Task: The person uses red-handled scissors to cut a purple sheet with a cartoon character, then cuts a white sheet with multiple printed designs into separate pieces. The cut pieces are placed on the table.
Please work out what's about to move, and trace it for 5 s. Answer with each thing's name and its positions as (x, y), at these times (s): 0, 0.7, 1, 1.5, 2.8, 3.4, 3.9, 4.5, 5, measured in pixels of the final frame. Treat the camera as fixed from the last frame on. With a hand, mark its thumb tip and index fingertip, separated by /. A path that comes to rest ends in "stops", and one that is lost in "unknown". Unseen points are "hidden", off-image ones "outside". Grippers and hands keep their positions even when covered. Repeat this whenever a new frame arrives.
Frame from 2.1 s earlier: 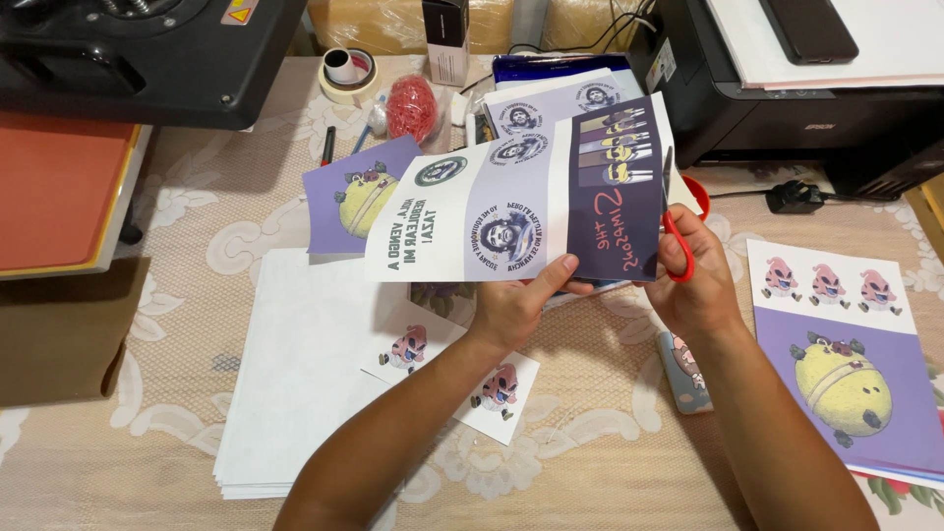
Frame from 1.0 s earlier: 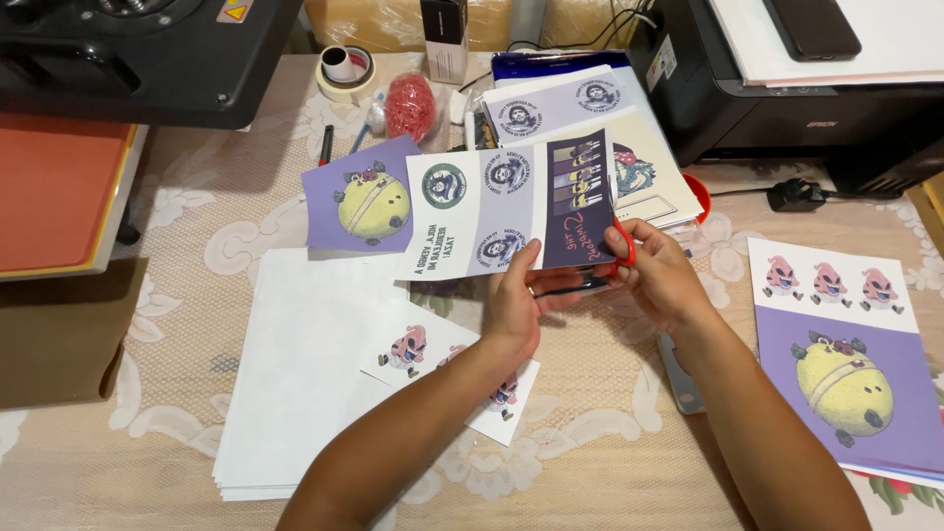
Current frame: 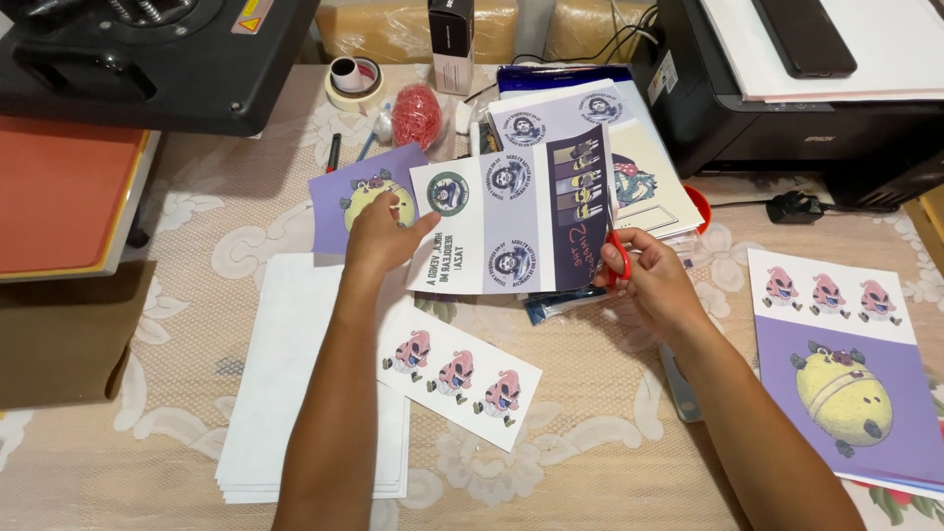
red-handled scissors: (615, 246) (627, 238) (633, 232) (646, 273) (615, 229) (754, 154) (798, 175) (558, 300) (559, 285)
white sheet with printed portrait designs: (506, 221) (512, 224) (495, 188) (536, 327) (523, 327) (557, 226) (467, 223) (434, 166) (456, 183)
dark purple Simpsons print strip: (578, 209) (589, 209) (584, 190) (555, 235) (581, 262) (661, 183) (592, 178) (559, 114) (579, 139)
left hand: (437, 215)/(397, 203) (420, 210)/(414, 209) (350, 161)/(390, 161) (478, 186)/(542, 190) (513, 225)/(488, 165) (594, 376)/(610, 349) (507, 245)/(494, 217) (499, 240)/(491, 198) (513, 245)/(498, 199)
right hand: (606, 245)/(602, 241) (629, 241)/(614, 230) (640, 243)/(616, 223) (627, 267)/(596, 238) (588, 248)/(620, 185) (697, 168)/(743, 131) (745, 213)/(731, 162) (549, 362)/(534, 324) (551, 347)/(533, 313)

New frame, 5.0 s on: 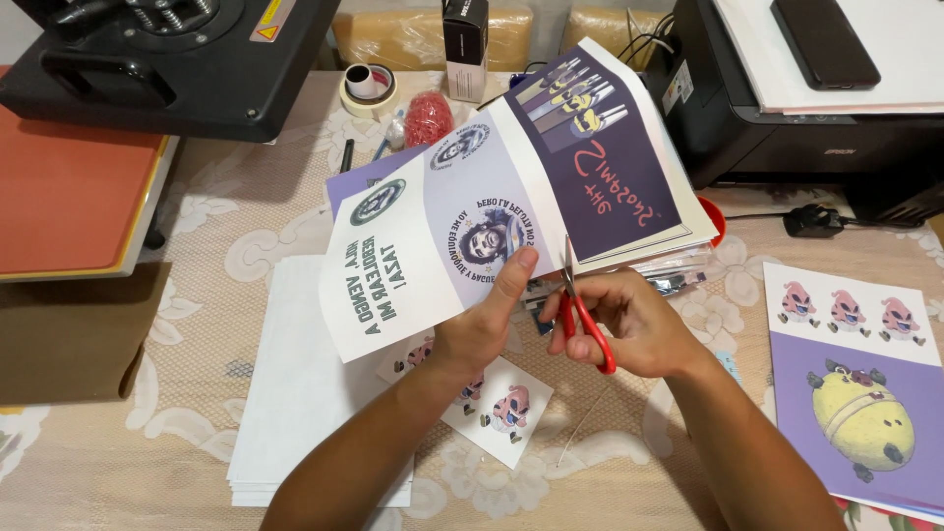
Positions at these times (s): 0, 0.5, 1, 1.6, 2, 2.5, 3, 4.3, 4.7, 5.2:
red-handled scissors: (574, 298) (570, 299) (574, 293) (580, 289) (583, 282) (585, 275) (607, 267) (597, 264) (609, 276) (633, 304)
white sheet with printed portrait designs: (472, 195) (459, 185) (469, 187) (481, 192) (487, 189) (481, 176) (494, 169) (498, 193) (462, 153) (501, 231)
dark purple Simpsons print strip: (597, 152) (585, 141) (596, 141) (609, 149) (614, 144) (618, 135) (623, 118) (626, 141) (556, 102) (619, 155)
left hand: (528, 257)/(513, 211) (525, 258)/(501, 205) (533, 267)/(509, 213) (540, 267)/(528, 216) (545, 267)/(543, 221) (438, 301)/(445, 198) (410, 209)/(404, 164) (414, 229)/(406, 180) (391, 197)/(381, 162) (392, 254)/(377, 186)
right hand: (565, 360)/(546, 325) (558, 356)/(544, 325) (558, 349)/(546, 317) (562, 338)/(551, 300) (563, 333)/(561, 304) (561, 322)/(561, 292) (592, 321)/(591, 298) (597, 312)/(597, 288) (614, 325)/(572, 276) (659, 363)/(594, 317)

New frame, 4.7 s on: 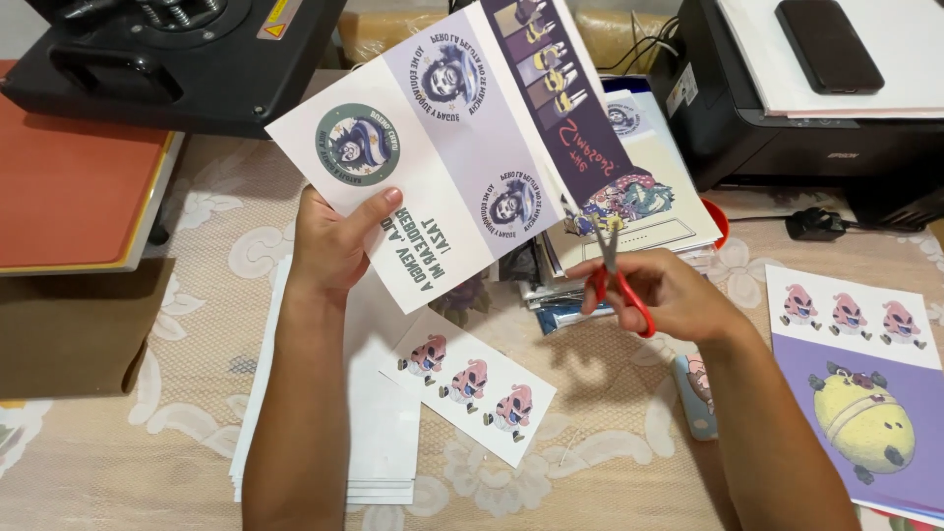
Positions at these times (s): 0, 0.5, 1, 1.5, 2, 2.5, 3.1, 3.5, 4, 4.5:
red-handled scissors: (614, 274) (638, 302) (609, 295) (606, 322) (613, 292) (601, 298) (610, 277) (617, 264) stops
white sheet with printed portrait designs: (469, 150) (508, 228) (500, 242) (504, 246) (505, 234) (492, 200) (523, 222) (529, 222) stops
dark purple Simpsons print strip: (563, 100) (626, 153) (632, 163) (621, 193) (630, 193) (623, 152) (665, 168) (668, 145) stops
left hand: (397, 194)/(389, 159) (398, 250)/(385, 182) (397, 253)/(390, 184) (419, 241)/(420, 189) (421, 228)/(431, 192) (406, 213)/(406, 173) (439, 234)/(449, 194) (437, 239)/(445, 195) (437, 241)/(444, 196) (440, 249)/(448, 205)
right hand: (618, 322)/(576, 274) (664, 361)/(598, 315) (631, 352)/(573, 301) (617, 363)/(563, 317) (608, 354)/(568, 309) (620, 344)/(573, 314) (606, 317)/(582, 291) (595, 305)/(584, 269) (597, 297)/(583, 269) (596, 306)/(588, 275)

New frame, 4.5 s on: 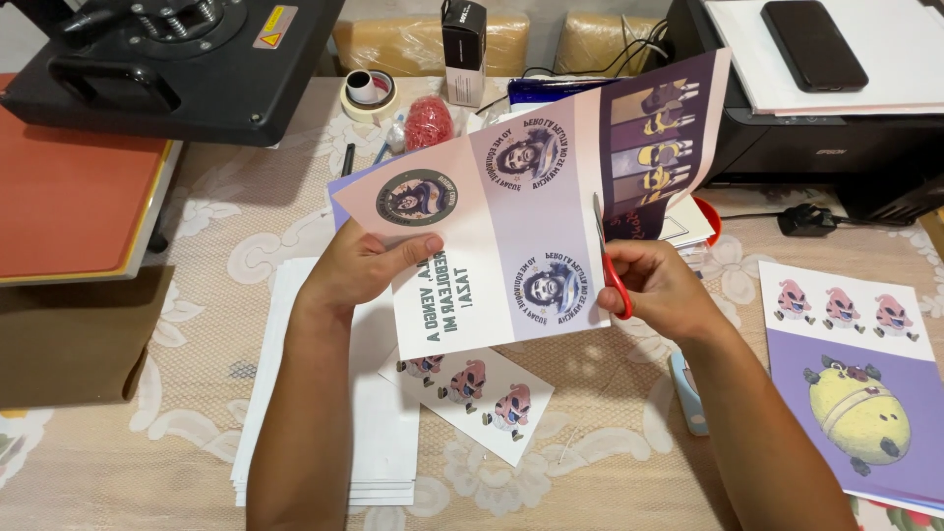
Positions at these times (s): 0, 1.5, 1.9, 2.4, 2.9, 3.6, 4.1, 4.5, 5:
red-handled scissors: (605, 258) (626, 263) (620, 257) (621, 253) (621, 247) (621, 240) (614, 245) (636, 232) (566, 309)
white sheet with printed portrait designs: (519, 229) (536, 276) (527, 269) (528, 274) (520, 277) (498, 301) (480, 271) (456, 178) (463, 162)
dark purple Simpsons print strip: (658, 148) (692, 194) (680, 186) (682, 194) (664, 189) (627, 280) stops
left hand: (434, 250)/(441, 207) (452, 280)/(464, 236) (446, 277)/(460, 233) (452, 282)/(465, 238) (453, 291)/(469, 253) (446, 299)/(465, 264) (438, 274)/(451, 230) (424, 213)/(416, 177) (430, 204)/(411, 163)
right hand: (588, 303)/(580, 273) (615, 312)/(587, 267) (602, 303)/(592, 266) (593, 292)/(592, 257) (592, 286)/(593, 256) (588, 269)/(589, 248) (585, 268)/(595, 217) (601, 253)/(607, 215) (560, 351)/(552, 323)

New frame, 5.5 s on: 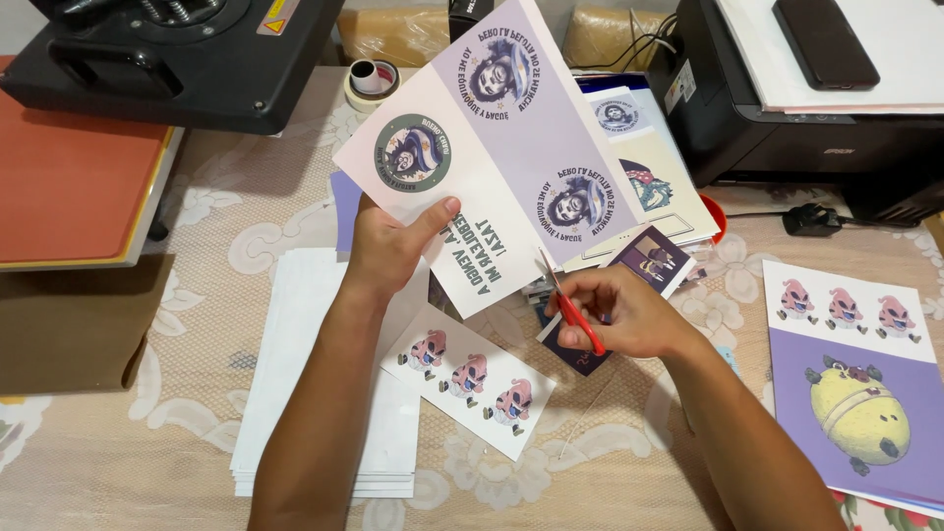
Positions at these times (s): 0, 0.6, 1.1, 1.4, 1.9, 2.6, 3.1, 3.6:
white sheet with printed portrait designs: (488, 162) (490, 166) (495, 167) (499, 173) (503, 180) (516, 196) (515, 198) (519, 207)
left hand: (452, 202)/(430, 162) (453, 210)/(436, 171) (455, 217)/(441, 177) (470, 230)/(453, 182) (471, 242)/(455, 189) (478, 257)/(467, 198) (481, 250)/(472, 202) (491, 246)/(483, 216)
right hand: (556, 344)/(548, 315) (549, 345)/(545, 316) (551, 339)/(544, 307) (558, 340)/(549, 302) (552, 339)/(549, 305) (545, 330)/(563, 326) (537, 341)/(558, 332) (536, 313)/(544, 313)

